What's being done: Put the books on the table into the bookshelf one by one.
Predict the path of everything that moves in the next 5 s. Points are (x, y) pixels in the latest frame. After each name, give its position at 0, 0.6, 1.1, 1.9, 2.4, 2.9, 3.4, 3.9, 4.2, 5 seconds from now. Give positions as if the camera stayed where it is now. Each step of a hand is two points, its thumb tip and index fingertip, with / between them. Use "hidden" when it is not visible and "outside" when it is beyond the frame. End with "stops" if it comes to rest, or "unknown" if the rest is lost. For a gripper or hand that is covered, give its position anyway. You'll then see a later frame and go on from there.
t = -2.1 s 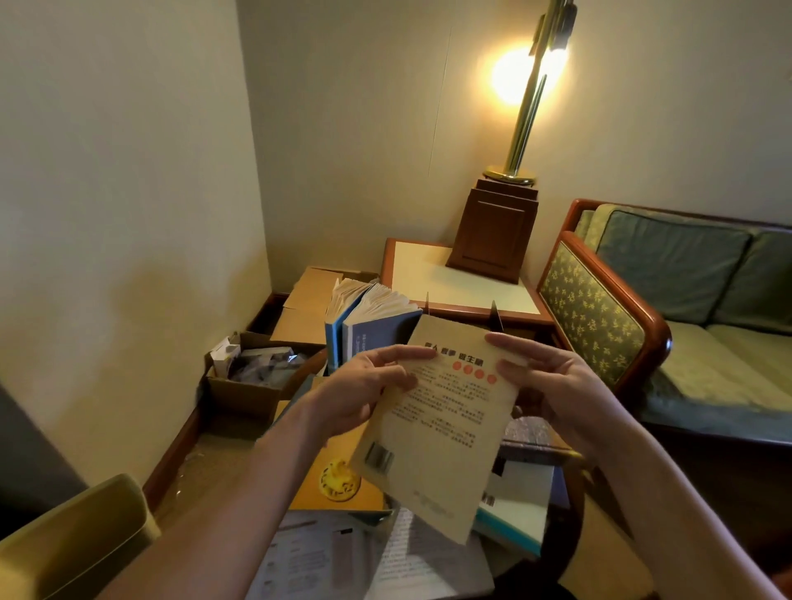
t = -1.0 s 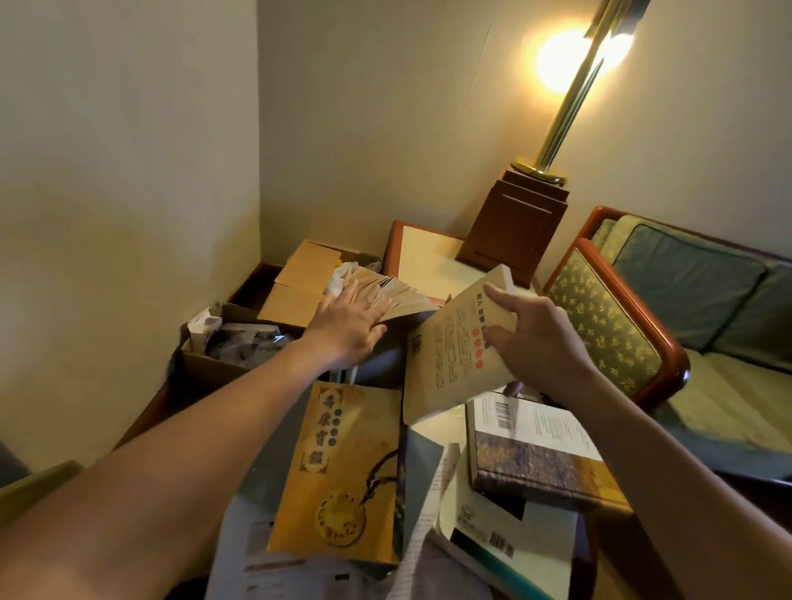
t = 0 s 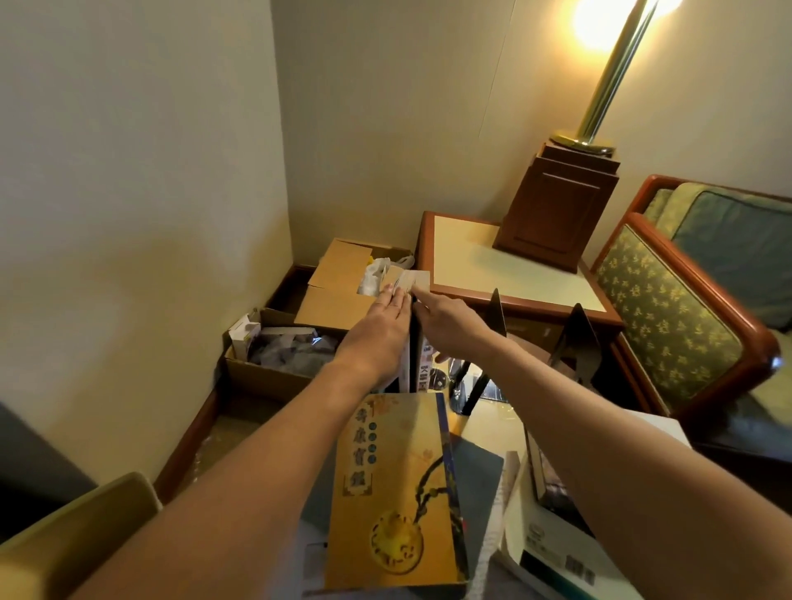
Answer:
yellow book with medallion picture: (394, 489) (394, 489) (396, 477) (446, 519) (470, 550) (542, 458) (509, 356) (449, 342) (427, 351) (438, 354)
left hand: (400, 333)/(406, 281) (403, 371)/(408, 308) (391, 464)/(361, 410) (447, 501)/(445, 433) (474, 506)/(469, 446) (434, 455)/(413, 408) (434, 461)/(416, 403) (431, 459)/(413, 403) stops
right hand: (417, 298)/(412, 291) (440, 343)/(438, 298) (429, 440)/(434, 382) (497, 454)/(488, 442) (518, 513)/(490, 476) (597, 418)/(565, 387) (552, 326)/(532, 298) (459, 315)/(443, 283) (421, 319)/(423, 293) (447, 400)/(462, 347)

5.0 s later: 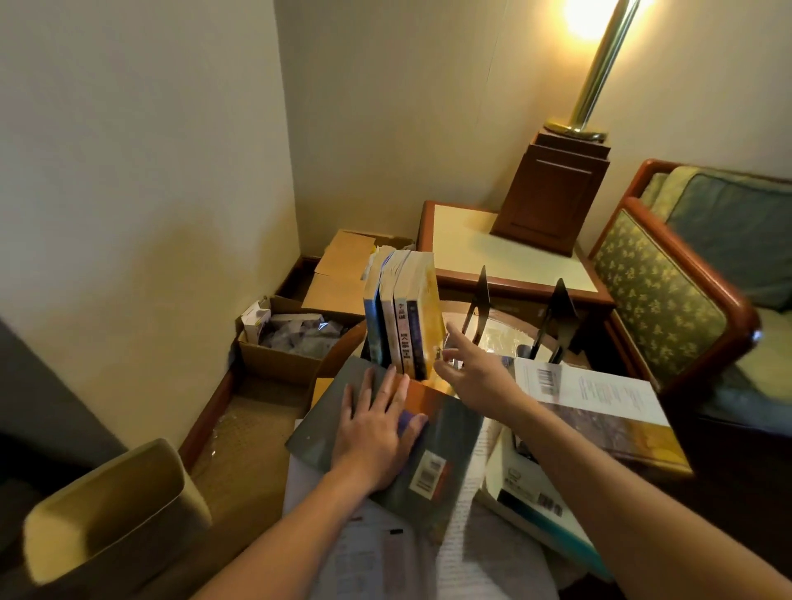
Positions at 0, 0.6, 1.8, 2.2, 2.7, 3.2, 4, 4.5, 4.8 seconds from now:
thick gray book with blue and orange band: (387, 443) (385, 448) (392, 453) (400, 464) (458, 440) (422, 462) (450, 429) (490, 429) (495, 423)
left hand: (421, 412)/(403, 370) (384, 459)/(344, 410) (347, 448)/(313, 397) (356, 447)/(319, 409) (413, 444)/(382, 398) (407, 462)/(401, 423) (424, 373)/(440, 358) (486, 371)/(499, 365) (460, 426)/(449, 386)
right hand: (434, 359)/(448, 315) (428, 454)/(438, 381) (415, 437)/(415, 385) (438, 425)/(423, 409) (515, 434)/(499, 406) (453, 485)/(454, 451) (546, 400)/(543, 350) (534, 405)/(516, 361) (523, 408)/(511, 369)

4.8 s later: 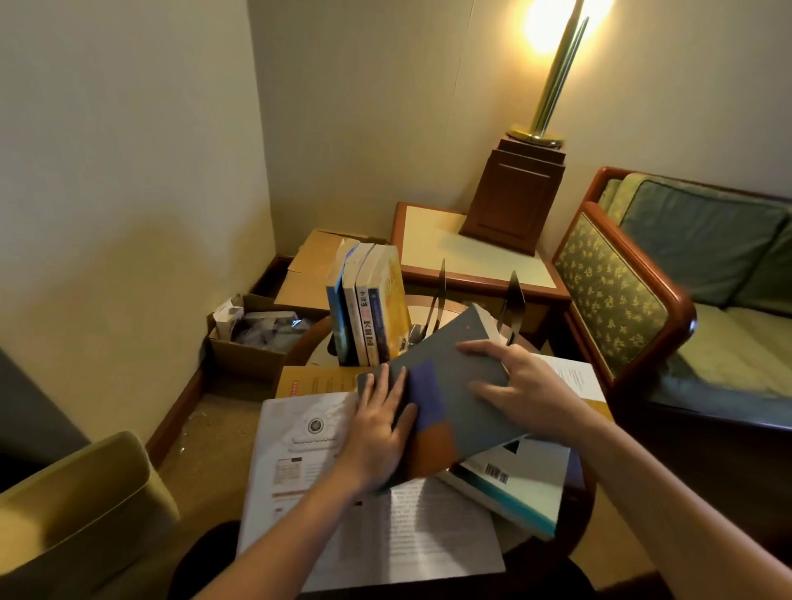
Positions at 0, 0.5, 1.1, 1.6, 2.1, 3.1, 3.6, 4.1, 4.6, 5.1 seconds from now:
thick gray book with blue and orange band: (445, 398) (449, 384) (427, 278) (410, 296) (387, 300) stops
brown and white hardcover book: (572, 386) (572, 386) (572, 386) (572, 386) (572, 386) (572, 386) (551, 389) (563, 389) (567, 394) (574, 395)
left hand: (413, 402)/(405, 366) (367, 415)/(361, 381) (368, 419)/(358, 384) (368, 420)/(358, 385) (369, 418)/(358, 383) (407, 406)/(396, 375) (508, 413)/(493, 376) (503, 403)/(506, 371) (498, 409)/(505, 377) (510, 417)/(501, 383)
right hand: (465, 380)/(456, 345) (476, 349)/(469, 308) (434, 248)/(429, 222) (400, 269)/(392, 226) (367, 295)/(359, 256) (456, 366)/(459, 310) (555, 397)/(571, 359) (569, 406)/(583, 378) (578, 411)/(585, 377) (599, 396)/(594, 373)

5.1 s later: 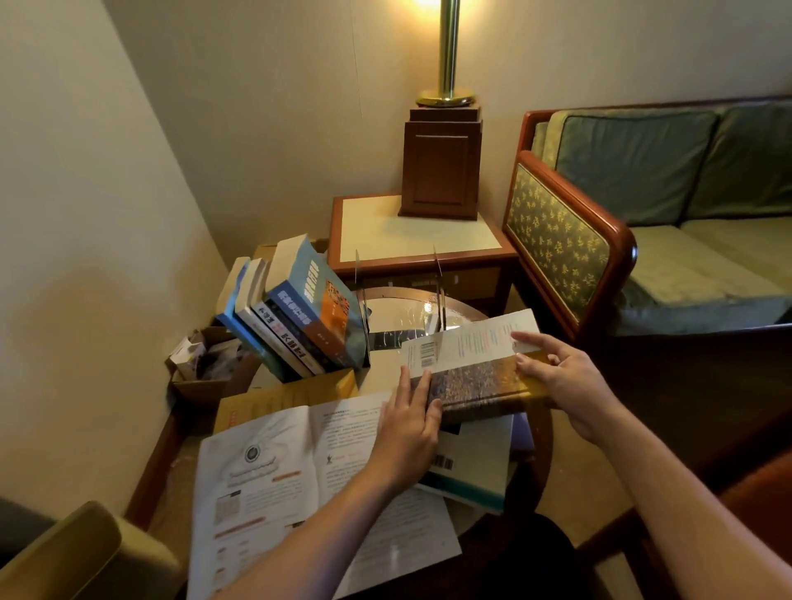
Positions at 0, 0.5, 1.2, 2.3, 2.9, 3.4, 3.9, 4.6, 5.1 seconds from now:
brown and white hardcover book: (476, 365) (448, 330) (403, 331) (274, 258) (302, 272) (320, 281) (324, 283) (319, 292) (324, 296)
left hand: (438, 398)/(429, 365) (398, 364)/(385, 325) (303, 277)/(279, 254) (296, 282)/(276, 255) (313, 310)/(289, 251) (325, 303)/(308, 242) (328, 303)/(311, 242) (326, 304)/(318, 240) (325, 303)/(318, 242)
right hand: (517, 356)/(510, 334) (506, 314)/(498, 271) (427, 312)/(409, 280) (325, 223)/(305, 185) unknown

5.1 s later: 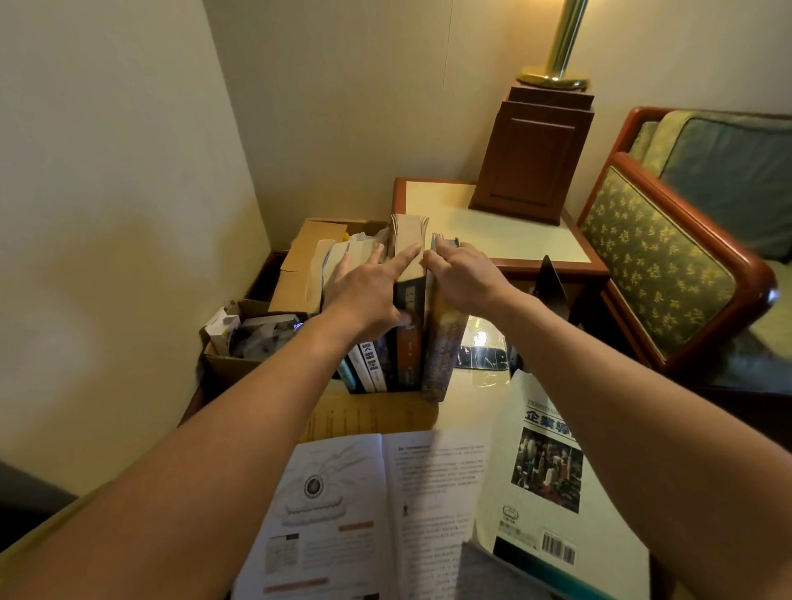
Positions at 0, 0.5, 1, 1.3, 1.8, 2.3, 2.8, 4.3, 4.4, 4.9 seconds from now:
thick gray book with blue and orange band: (410, 304) (408, 306) (409, 304) (397, 304) stops
left hand: (415, 313)/(417, 236) (419, 315)/(416, 238) (419, 311)/(417, 234) (420, 309)/(397, 247) (318, 369)/(305, 324) (391, 420)/(370, 394) (390, 432)/(370, 397) (530, 501)/(525, 453) (534, 496)/(526, 444) (558, 481)/(559, 439)
right hand: (429, 250)/(438, 238) (458, 255)/(459, 243) (431, 248)/(431, 246) (421, 251)/(431, 240) (418, 320)/(435, 270) (423, 344)/(438, 282) (421, 348)/(428, 289) (583, 540)/(612, 483) (586, 532)/(612, 476) (592, 523)/(617, 469)

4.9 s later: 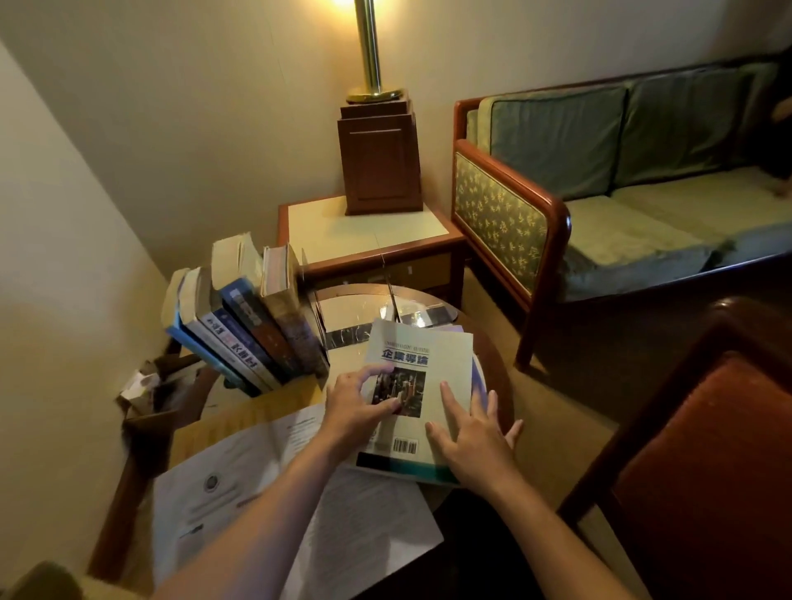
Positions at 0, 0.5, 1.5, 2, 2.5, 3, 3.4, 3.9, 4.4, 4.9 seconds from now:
pale green book with teal stripe: (408, 398) (411, 406) (374, 393) (381, 383) (362, 300) (326, 310) (317, 311) (317, 305) stops
left hand: (400, 397)/(396, 365) (401, 406)/(402, 373) (343, 377)/(357, 354) (341, 405)/(330, 367) (347, 415)/(329, 388) (343, 418)/(326, 390) (346, 422)/(326, 394) (346, 422)/(327, 394) (314, 438)/(286, 394) (222, 535)/(173, 502)
right hand: (428, 417)/(444, 374) (423, 411)/(440, 372) (386, 352)/(363, 339) (391, 354)/(375, 303) (373, 273)/(362, 230) (312, 274)/(305, 241) (308, 304)/(289, 249) (307, 310)/(294, 244) (336, 387)/(314, 321) (323, 498)/(326, 442)

